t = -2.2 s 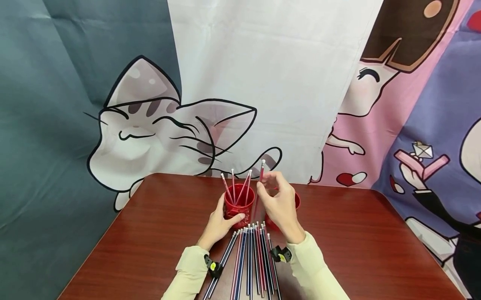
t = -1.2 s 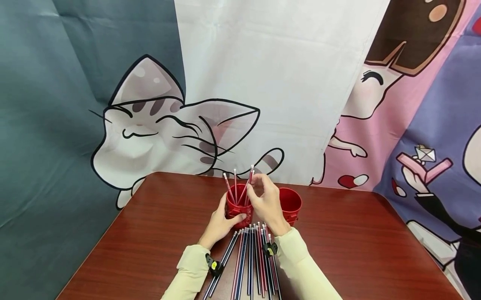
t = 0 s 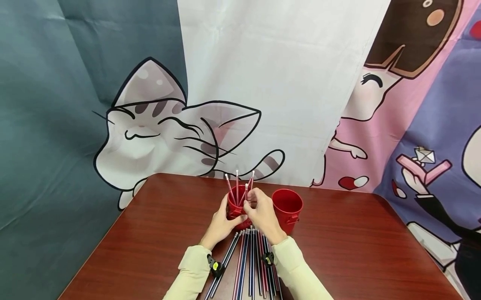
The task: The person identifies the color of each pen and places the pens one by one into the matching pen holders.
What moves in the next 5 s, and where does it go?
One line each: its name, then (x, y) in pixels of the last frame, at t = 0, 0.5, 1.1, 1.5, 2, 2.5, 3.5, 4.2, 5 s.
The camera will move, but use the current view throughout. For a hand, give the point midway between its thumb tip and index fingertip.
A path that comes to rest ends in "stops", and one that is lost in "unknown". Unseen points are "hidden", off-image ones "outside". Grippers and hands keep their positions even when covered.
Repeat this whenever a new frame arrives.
red pencil with white eraser: (244, 198) (235, 190) stops
left hand: (238, 204) (237, 204) (236, 205) (237, 205) (236, 205) (234, 206) (282, 269) (280, 261) (283, 257)
right hand: (245, 201) (253, 199) (292, 202) stops

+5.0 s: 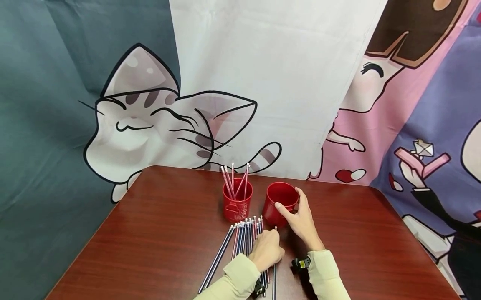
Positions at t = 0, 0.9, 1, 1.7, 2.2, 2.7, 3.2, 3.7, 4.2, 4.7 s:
dark blue pencil with white eraser: (275, 262) (273, 253) (271, 253) (269, 213) (276, 182) (278, 178) (275, 192) (278, 198) (275, 197) (288, 202)
left hand: (277, 252) (276, 244) (274, 243) (271, 204) (276, 174) (279, 171) (274, 189) (275, 196) (274, 194) (266, 193)

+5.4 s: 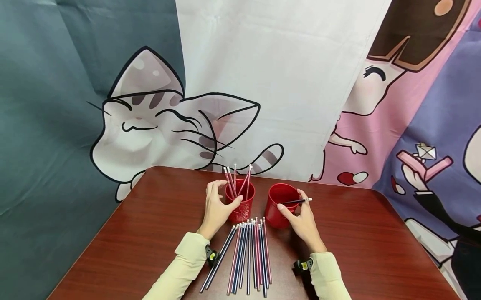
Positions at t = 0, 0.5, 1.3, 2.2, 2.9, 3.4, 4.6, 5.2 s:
red pencil with white eraser: (268, 251) (268, 251) (268, 251) (268, 251) (269, 251) (269, 248) (258, 196) (252, 175)
right hand: (289, 199) (289, 199) (292, 213) (265, 238) (264, 241) (267, 240) (261, 184) (253, 166)

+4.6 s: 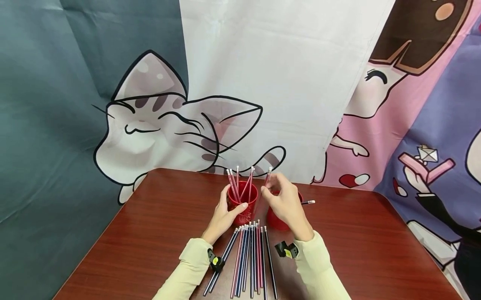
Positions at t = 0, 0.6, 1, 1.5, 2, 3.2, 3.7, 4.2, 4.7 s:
red pencil with white eraser: (262, 198) (255, 177) (255, 176) (251, 182) (248, 191) (240, 191) hidden hidden hidden
right hand: (264, 186) (257, 169) (257, 163) (250, 171) (247, 188) (252, 198) (278, 211) (300, 218) (296, 202)

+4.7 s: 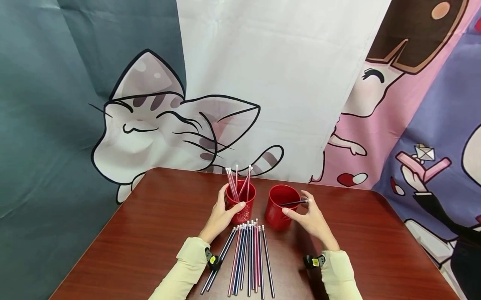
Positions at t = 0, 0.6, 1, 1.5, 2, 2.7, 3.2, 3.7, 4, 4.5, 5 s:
dark blue pencil with white eraser: (268, 262) (268, 262) (268, 262) (268, 262) (268, 262) (268, 261) (266, 261) (267, 250) (263, 227) (266, 196) (274, 173)
left hand: (234, 195) (234, 194) (233, 199) (243, 205) (270, 246) (268, 251) (269, 247) (267, 240) (266, 219) (268, 186) (276, 164)

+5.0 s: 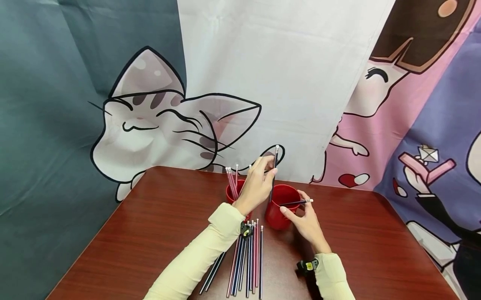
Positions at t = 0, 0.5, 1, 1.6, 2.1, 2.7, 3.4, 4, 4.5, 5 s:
dark blue pencil with white eraser: (274, 175) (278, 177) (277, 188) (279, 195) (296, 203) stops
dark blue pencil with white eraser: (261, 262) (261, 262) (261, 262) (261, 262) (261, 262) (261, 262) (261, 262) (263, 264) (264, 252) (271, 213)
left hand: (276, 165) (281, 172) (278, 186) (279, 196) (278, 194) (273, 215) (262, 246) (263, 246) (264, 232) (272, 194)

